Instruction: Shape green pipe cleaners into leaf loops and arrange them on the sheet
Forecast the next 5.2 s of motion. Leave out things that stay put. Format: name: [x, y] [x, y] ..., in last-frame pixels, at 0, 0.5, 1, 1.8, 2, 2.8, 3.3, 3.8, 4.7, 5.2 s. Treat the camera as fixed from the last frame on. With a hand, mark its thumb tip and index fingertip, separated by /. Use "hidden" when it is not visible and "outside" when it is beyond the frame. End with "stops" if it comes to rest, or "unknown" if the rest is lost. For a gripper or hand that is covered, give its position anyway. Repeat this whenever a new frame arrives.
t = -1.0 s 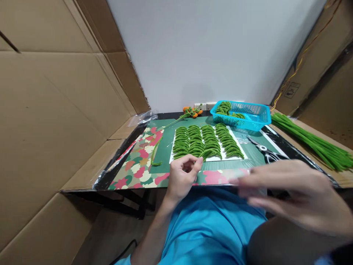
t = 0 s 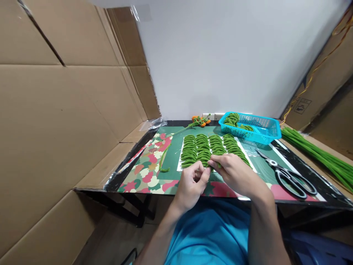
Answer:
green pipe cleaner leaf: [210, 166] [213, 167] [219, 162] [237, 154] [221, 155] [207, 152] [207, 154] [199, 158] stops
short green pipe cleaner piece: [164, 170] [164, 170] [164, 170] [169, 161] [190, 159] [204, 154] hidden hidden hidden hidden
left hand: [210, 168]/[202, 180] [211, 169]/[202, 180] [201, 166]/[198, 174] [169, 163]/[168, 164] [188, 160]/[187, 157] [205, 156]/[208, 153] [205, 157]/[207, 154] [200, 159]/[198, 157] [201, 162]/[199, 162] [201, 163]/[198, 162]
right hand: [208, 162]/[218, 172] [212, 158]/[225, 176] [222, 152]/[226, 170] [238, 142]/[236, 157] [217, 143]/[215, 155] [206, 142]/[201, 152] [205, 146]/[199, 152] [203, 161]/[201, 160] [203, 161]/[198, 163] [200, 162]/[197, 158]

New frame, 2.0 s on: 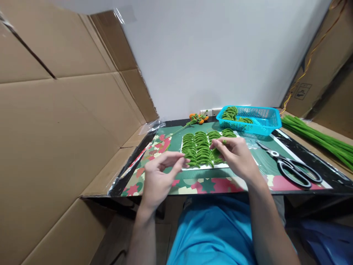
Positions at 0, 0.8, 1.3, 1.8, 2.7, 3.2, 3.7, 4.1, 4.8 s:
green pipe cleaner leaf: [217, 152] [204, 150] [203, 152] [197, 156] [196, 159] stops
short green pipe cleaner piece: [186, 158] [200, 152] hidden hidden hidden hidden hidden hidden hidden
left hand: [185, 160]/[184, 157] [201, 154]/[204, 151] [202, 155]/[203, 152] [197, 158]/[195, 156] [199, 160]/[198, 160] stops
right hand: [212, 140]/[212, 152] [201, 140]/[198, 150] [200, 144]/[196, 151] [200, 159]/[198, 159] [201, 159]/[196, 161] [198, 161]/[195, 157] [199, 159]/[200, 164] [200, 157]/[204, 168] [202, 159]/[204, 164]

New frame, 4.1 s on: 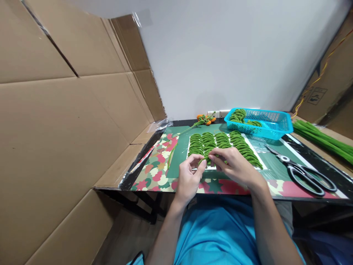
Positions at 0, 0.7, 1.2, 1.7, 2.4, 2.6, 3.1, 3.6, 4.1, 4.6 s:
green pipe cleaner leaf: [206, 159] [207, 158] [208, 160] [208, 163] [225, 169] [225, 168] stops
left hand: [207, 160]/[206, 161] [207, 161]/[205, 161] [207, 161]/[205, 161] [211, 165]/[210, 164] [212, 164]/[215, 167] [212, 165]/[215, 167] [223, 171]/[224, 165] [222, 167]/[223, 166] stops
right hand: [209, 156]/[213, 167] [211, 157]/[213, 163] [217, 160]/[218, 170] [214, 164]/[210, 163] [234, 167]/[233, 169] [232, 166]/[232, 168] [234, 166]/[231, 164] [231, 168]/[225, 168] [232, 165]/[230, 167] [233, 167]/[230, 170]

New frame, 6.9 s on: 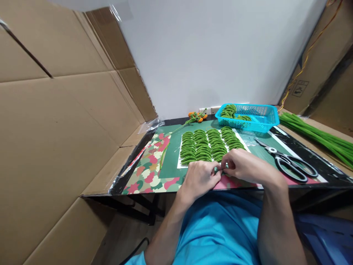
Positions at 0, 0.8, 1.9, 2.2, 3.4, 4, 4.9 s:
green pipe cleaner leaf: [220, 168] [217, 161] [220, 159] stops
black and white scissors: [278, 156] [278, 156] [278, 156] [278, 156] [278, 156] [282, 141] [334, 148]
left hand: [218, 172]/[222, 173] [215, 164]/[215, 163] [208, 158]/[209, 162] [187, 154]/[184, 144] [194, 160]/[191, 144] [194, 160]/[191, 144] [195, 161]/[183, 139]
right hand: [232, 170]/[227, 175] [229, 162]/[225, 165] [232, 157]/[233, 159] [249, 146]/[252, 151] [265, 153]/[265, 141] [275, 135]/[276, 133] outside

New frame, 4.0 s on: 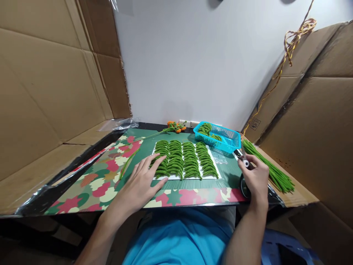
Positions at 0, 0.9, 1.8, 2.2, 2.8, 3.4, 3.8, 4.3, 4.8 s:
black and white scissors: [246, 166] [275, 176] hidden [215, 175] [192, 166] [191, 170] [193, 171] [194, 172] [193, 168]
left hand: [165, 175]/[166, 157] [167, 177]/[159, 150] [181, 187]/[191, 171] [206, 194]/[206, 173] [197, 183]/[190, 161] [198, 187]/[193, 165] [196, 186]/[194, 165] [194, 187]/[192, 165] [192, 180]/[189, 164]
right hand: [239, 160]/[240, 158] [322, 173]/[288, 173] [245, 149]/[217, 163] [227, 148]/[202, 165] [193, 154]/[196, 167] [193, 159]/[193, 165] [194, 161]/[194, 169] [193, 161]/[195, 172] [190, 157]/[189, 162]

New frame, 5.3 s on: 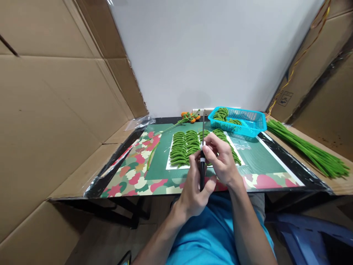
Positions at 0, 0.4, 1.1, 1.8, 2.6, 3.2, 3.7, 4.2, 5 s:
black and white scissors: [202, 155] [201, 157] [201, 150] [205, 155] [202, 146] [217, 149] [213, 146] [209, 144] [197, 161]
left hand: [215, 174]/[208, 150] [212, 178]/[206, 153] [212, 181]/[206, 154] [214, 171]/[207, 152] [193, 161]/[194, 152] [207, 162]/[210, 171] [206, 161]/[211, 171] [214, 168]/[211, 165] [206, 162]/[197, 160]
right hand: [203, 146]/[207, 153] [200, 146]/[208, 155] [203, 151]/[215, 165] [217, 150]/[216, 154] [206, 163]/[201, 146] [238, 149]/[228, 140] [228, 149]/[222, 139] [218, 151]/[214, 146] [204, 152]/[201, 149]

